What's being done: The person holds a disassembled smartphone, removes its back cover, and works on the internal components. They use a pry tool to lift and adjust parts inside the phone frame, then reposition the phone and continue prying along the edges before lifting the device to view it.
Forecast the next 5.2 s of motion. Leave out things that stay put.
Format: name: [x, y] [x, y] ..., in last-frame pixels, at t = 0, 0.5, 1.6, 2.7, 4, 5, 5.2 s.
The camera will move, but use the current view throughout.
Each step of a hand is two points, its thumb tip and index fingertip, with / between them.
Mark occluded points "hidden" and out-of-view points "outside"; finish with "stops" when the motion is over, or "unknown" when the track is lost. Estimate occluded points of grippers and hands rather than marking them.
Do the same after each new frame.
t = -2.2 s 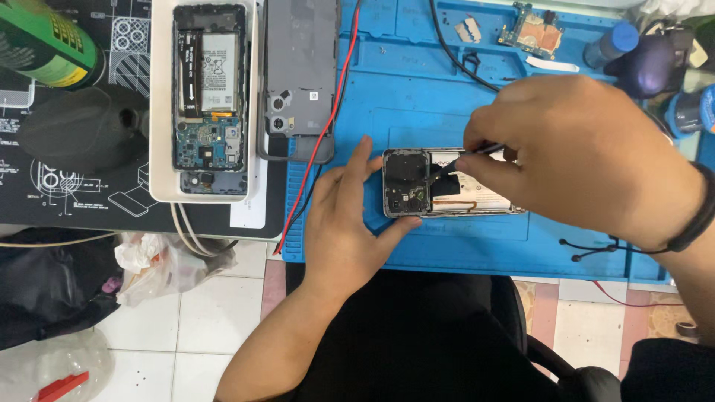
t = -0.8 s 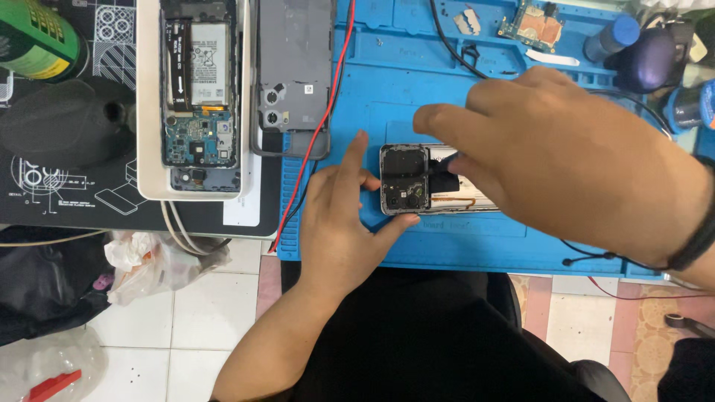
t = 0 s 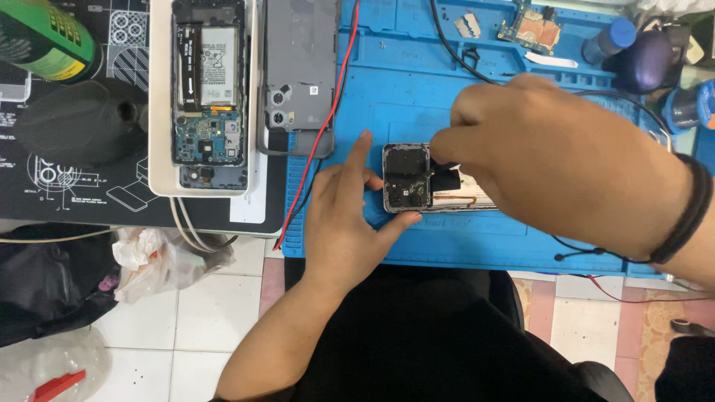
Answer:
opened Vivo smartphone with silver battery: [449, 181] [455, 177] [439, 166] [438, 166] [466, 113] [469, 113] [454, 119]
slim metal precision screwdriver: [440, 170] [482, 184] hidden hidden [574, 186] [605, 203] [616, 210]
left hand: [415, 221]/[365, 135] [415, 221]/[366, 134] [416, 221]/[365, 136] [415, 222]/[385, 121] [435, 109]/[407, 58] [436, 105]/[406, 59] [434, 112]/[404, 59]
right hand: [466, 170]/[462, 150] [487, 190]/[497, 171] [478, 199]/[453, 173] [455, 205]/[461, 175] [561, 196]/[569, 196] [516, 181]/[509, 174] unknown

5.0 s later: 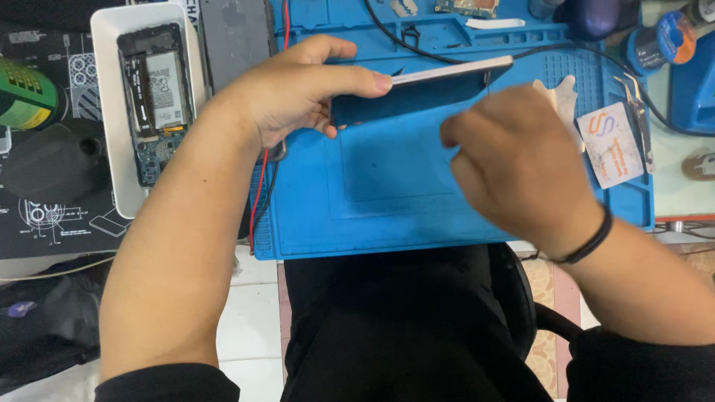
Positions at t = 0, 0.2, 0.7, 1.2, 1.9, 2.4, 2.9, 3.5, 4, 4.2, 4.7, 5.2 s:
opened Vivo smartphone with silver battery: [420, 92] [407, 100] [422, 92] [426, 90] [428, 124] [427, 148] [420, 148] [407, 148] [404, 140] [406, 140] [420, 151] [425, 151]
slim metal precision screwdriver: [532, 159] [531, 163] [531, 163] [511, 145] [470, 215] [493, 163] [401, 170] hidden hidden hidden [387, 174] [451, 179]
left hand: [377, 89]/[355, 49] [377, 96]/[353, 50] [378, 87]/[355, 50] [383, 95]/[353, 42] [401, 172]/[379, 43] [400, 199]/[359, 95] [399, 199]/[332, 115] [400, 199]/[333, 116] [403, 200]/[337, 117] [401, 198]/[339, 118] [399, 200]/[352, 127] [399, 205]/[350, 127]

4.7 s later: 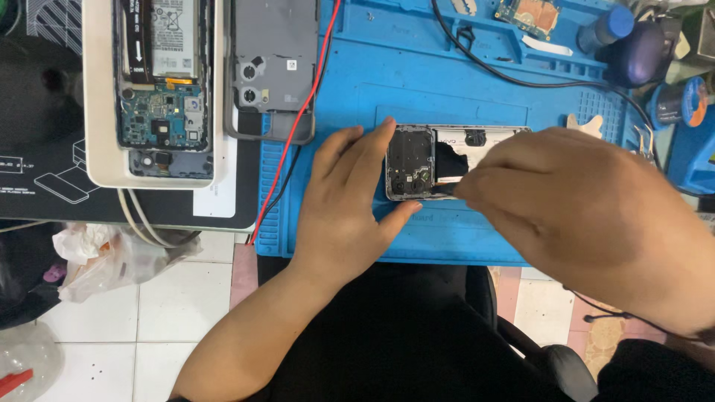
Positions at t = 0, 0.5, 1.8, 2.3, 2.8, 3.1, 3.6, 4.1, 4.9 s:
opened Vivo smartphone with silver battery: [454, 163] [460, 165] [458, 160] [460, 161] [456, 161] [457, 159] [435, 153] [425, 147] [452, 160]
slim metal precision screwdriver: [449, 190] [489, 204] [501, 254] [493, 237] [458, 216] [422, 200] hidden hidden [463, 184]
left hand: [415, 208]/[389, 123] [414, 213]/[387, 122] [417, 214]/[389, 120] [412, 214]/[391, 119] [418, 211]/[392, 116] [414, 213]/[385, 124] [397, 203]/[375, 122] [407, 211]/[375, 130] [406, 221]/[381, 142]
right hand: [472, 215]/[474, 189] [510, 223]/[516, 208] [513, 260]/[533, 240] [505, 247]/[527, 228] [464, 243]/[492, 218] [464, 237]/[427, 179] [463, 225]/[406, 184] [449, 211]/[432, 191] [471, 188]/[470, 175]

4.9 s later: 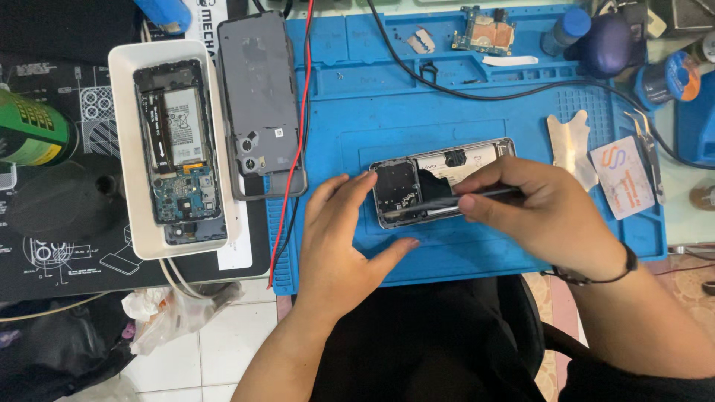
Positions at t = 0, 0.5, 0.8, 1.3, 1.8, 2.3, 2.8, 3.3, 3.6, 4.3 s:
slim metal precision screwdriver: [458, 201] [443, 217] [480, 214] [530, 202] [511, 207] [511, 212] [463, 147] [459, 133] [465, 133] [563, 125]
left hand: [412, 244]/[372, 177] [404, 239]/[359, 168] [401, 238]/[369, 190] [389, 220]/[382, 194] [402, 226]/[397, 198] [398, 259]/[393, 246] [423, 247]/[367, 175] [417, 235]/[350, 162] [416, 235]/[348, 162] [399, 229]/[344, 166]
right hand: [469, 203]/[467, 190] [447, 229]/[441, 210] [497, 225]/[494, 210] [555, 211]/[554, 198] [532, 215]/[532, 200] [532, 214]/[529, 202] [470, 147]/[480, 131] [469, 134]/[466, 123] [479, 127]/[477, 118] [563, 125]/[582, 108]

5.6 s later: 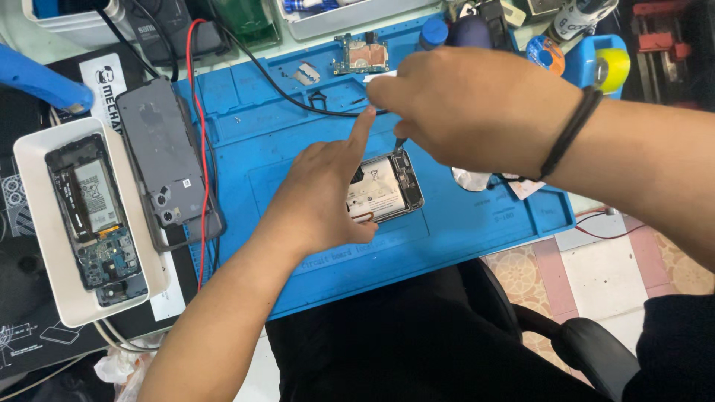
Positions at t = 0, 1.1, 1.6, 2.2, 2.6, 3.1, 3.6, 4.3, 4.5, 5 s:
opened Vivo smartphone with silver battery: [366, 192] [357, 199] [358, 199] [355, 198] [357, 198] [355, 199] [354, 199] [353, 199] [351, 199] [345, 203]
slim metal precision screwdriver: [400, 142] [426, 134] [469, 142] [448, 138] [441, 141] [432, 145] [429, 148] [453, 113] [428, 111] [421, 144]
left hand: [368, 236]/[366, 110] [366, 239]/[360, 128] [369, 238]/[367, 136] [369, 241]/[365, 131] [373, 240]/[369, 135] [373, 234]/[375, 150] [373, 235]/[377, 156] [375, 240]/[361, 126] [376, 241]/[354, 119] [366, 171]/[359, 144]
right hand: [399, 138]/[390, 104] [431, 139]/[425, 128] [473, 136]/[478, 130] [444, 138]/[458, 125] [425, 157]/[444, 131] [454, 139]/[458, 114] [445, 144]/[449, 127] [457, 114]/[463, 95] [442, 102]/[450, 113] [440, 117]/[449, 145]

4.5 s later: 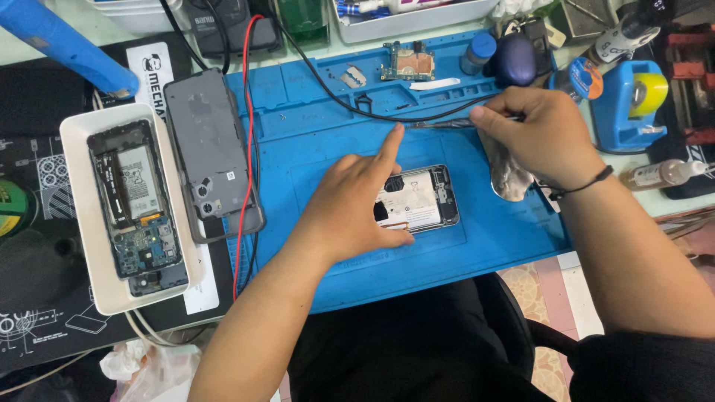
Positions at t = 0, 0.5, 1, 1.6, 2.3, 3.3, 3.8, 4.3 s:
slim metal precision screwdriver: [464, 123] [455, 154] [458, 155] [492, 164] [443, 145] [376, 136] [471, 140] [490, 164]
left hand: [407, 246]/[396, 125] [407, 176]/[400, 150] [408, 169]/[410, 151] [400, 173]/[395, 155] [371, 138]/[374, 130] [282, 91]/[307, 113] [389, 156]/[377, 153] [406, 203]/[396, 180]
right hand: [479, 115]/[484, 126] [478, 129]/[482, 157] [467, 137]/[475, 151] [493, 168]/[510, 159] [447, 144]/[462, 132] [381, 115]/[406, 132] [474, 138]/[492, 132] [487, 173]/[509, 155]

